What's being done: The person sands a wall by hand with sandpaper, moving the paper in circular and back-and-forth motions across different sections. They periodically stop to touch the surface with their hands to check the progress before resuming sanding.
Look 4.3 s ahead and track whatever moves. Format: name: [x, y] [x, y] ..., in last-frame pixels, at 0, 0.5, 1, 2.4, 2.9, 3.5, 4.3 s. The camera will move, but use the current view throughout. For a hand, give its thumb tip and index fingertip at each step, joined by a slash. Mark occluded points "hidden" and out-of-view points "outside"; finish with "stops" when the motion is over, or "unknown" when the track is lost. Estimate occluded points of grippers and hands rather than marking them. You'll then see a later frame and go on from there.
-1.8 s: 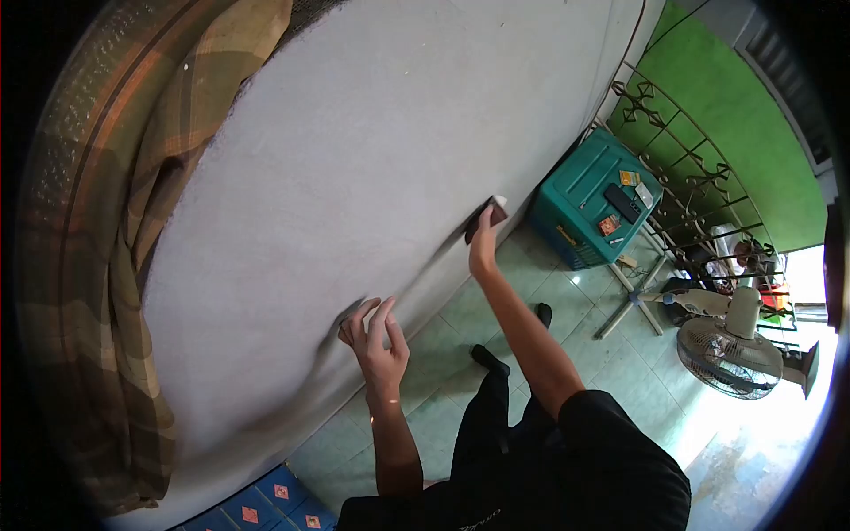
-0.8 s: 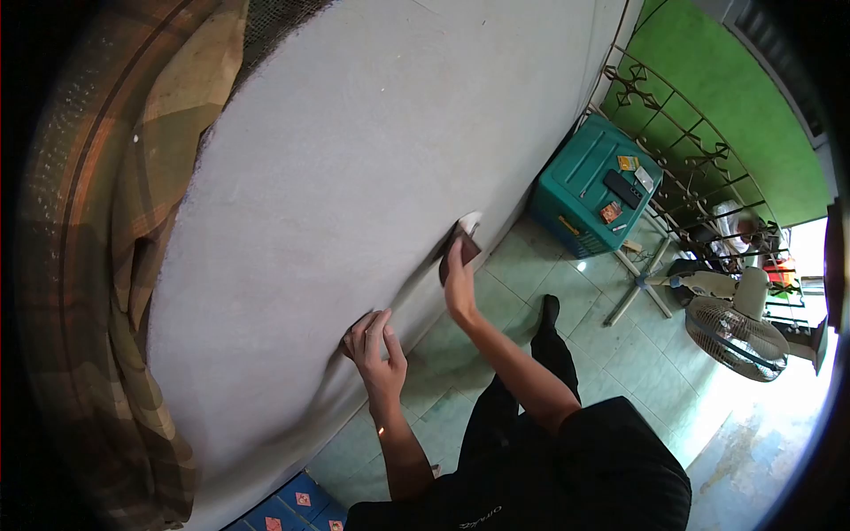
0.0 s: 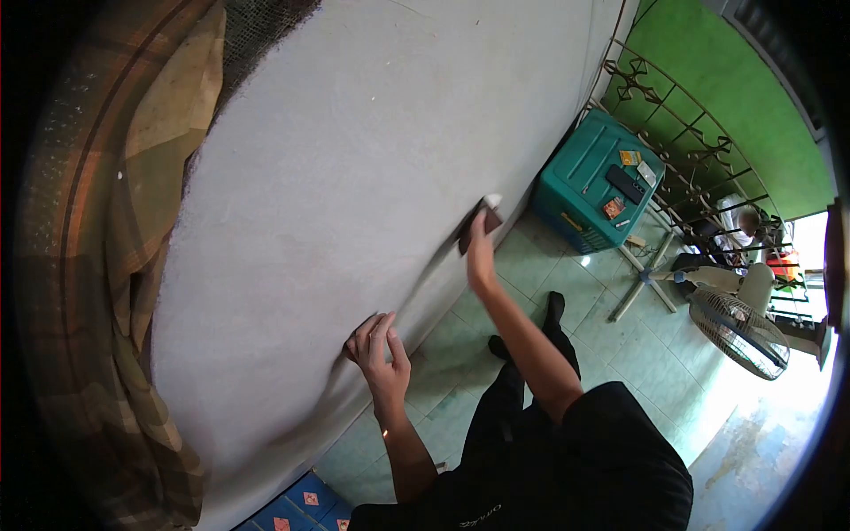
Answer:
folded brown and white sandpaper: [485, 220] [478, 229] [463, 238] [452, 248] [451, 237] [475, 194] [477, 244]
right hand: [480, 209]/[465, 213] [480, 215]/[468, 212] [455, 234]/[462, 216] [435, 252]/[444, 228] [440, 271]/[437, 237] [457, 231]/[461, 196] [479, 234]/[469, 227]

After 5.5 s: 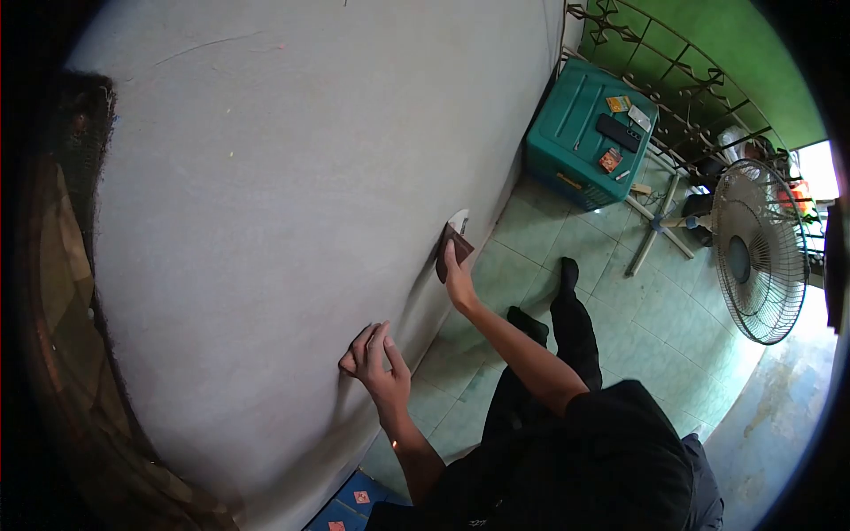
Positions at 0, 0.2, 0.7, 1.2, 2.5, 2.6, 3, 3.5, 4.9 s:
folded brown and white sandpaper: [454, 246] [485, 189] [486, 192] [484, 200] [458, 254] [477, 219] [471, 230] [482, 204] [457, 248]
right hand: [455, 229]/[454, 219] [478, 185]/[465, 186] [485, 181]/[483, 182] [481, 191]/[474, 191] [459, 242]/[461, 238] [472, 212]/[464, 214] [469, 217]/[465, 217] [482, 191]/[472, 188] [459, 233]/[450, 236]

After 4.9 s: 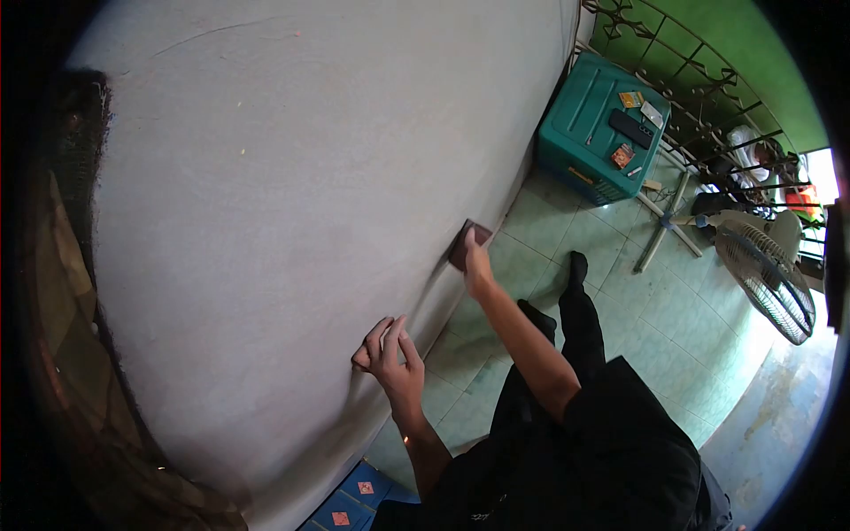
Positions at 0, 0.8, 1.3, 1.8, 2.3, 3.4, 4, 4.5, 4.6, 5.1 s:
folded brown and white sandpaper: [469, 242] [495, 196] [493, 193] [499, 171] [506, 169] [496, 187] [495, 200] [496, 199] [499, 187] [501, 154]
left hand: [403, 331]/[404, 317] [402, 332]/[405, 318] [404, 330]/[406, 316] [413, 310]/[405, 291] [421, 277]/[405, 259] [431, 279]/[415, 257] [434, 290]/[421, 272] [435, 295]/[423, 277] [434, 301]/[422, 282] [418, 330]/[399, 307]
right hand: [472, 227]/[462, 229] [496, 176]/[480, 180] [500, 174]/[489, 173] [501, 155]/[484, 161] [507, 149]/[488, 156] [500, 169]/[485, 176] [497, 185]/[486, 185] [495, 184]/[483, 185] [498, 170]/[485, 172] [504, 132]/[487, 132]

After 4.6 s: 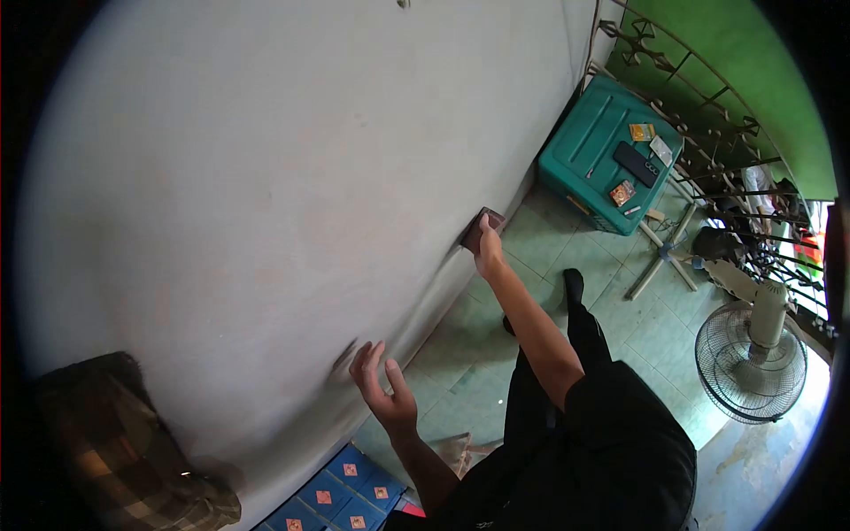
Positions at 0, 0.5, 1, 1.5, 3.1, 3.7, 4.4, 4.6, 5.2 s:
folded brown and white sandpaper: [482, 228] [472, 220] [457, 220] [439, 230] [464, 210] [473, 207] [465, 213] [472, 213] [476, 224]
left hand: [390, 359]/[381, 343] [369, 390]/[356, 372] [343, 418]/[303, 422] [302, 435]/[284, 438] [310, 416]/[290, 422] [361, 380]/[338, 384] [315, 407]/[302, 397] [313, 407]/[302, 392] [323, 409]/[304, 394]
right hand: [482, 212]/[470, 211] [476, 200]/[463, 194] [461, 191]/[434, 193] [439, 198]/[410, 197] [478, 180]/[453, 186] [480, 170]/[460, 170] [475, 183]/[450, 183] [482, 181]/[461, 182] [485, 197]/[466, 201]

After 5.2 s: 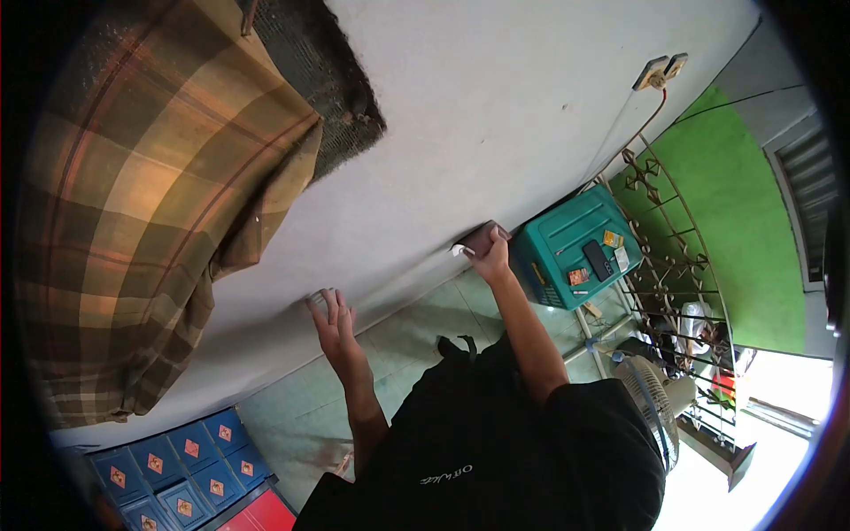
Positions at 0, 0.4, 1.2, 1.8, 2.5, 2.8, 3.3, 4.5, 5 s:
left hand: [342, 306]/[311, 296] [348, 302]/[315, 296] [363, 292]/[322, 286] [359, 298]/[318, 291] unknown
right hand: [495, 225]/[480, 221] [463, 227]/[465, 214] [477, 223]/[468, 216] [481, 221]/[464, 216] [489, 211]/[470, 206] [485, 217]/[471, 208] stops

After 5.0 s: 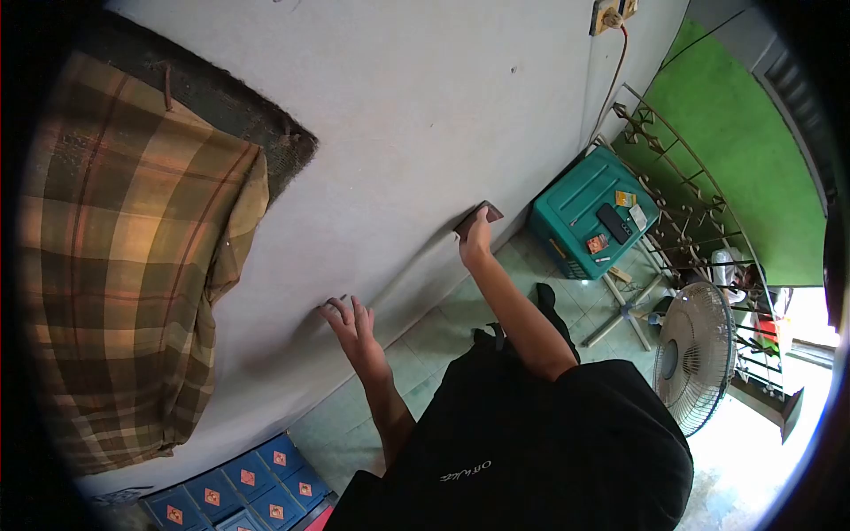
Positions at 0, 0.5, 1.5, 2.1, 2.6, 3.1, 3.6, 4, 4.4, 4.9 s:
folded brown and white sandpaper: [477, 219] [472, 223] [437, 228] [462, 216] [479, 198] [472, 204] [432, 234] [446, 219] [461, 205] [447, 214]
right hand: [483, 202]/[467, 201] [479, 209]/[467, 207] [444, 235]/[415, 224] [457, 209]/[450, 207] [463, 195]/[456, 195] [468, 194]/[451, 203] [439, 218]/[433, 219] [438, 214]/[438, 206] [447, 199]/[440, 198] [436, 209]/[441, 198]

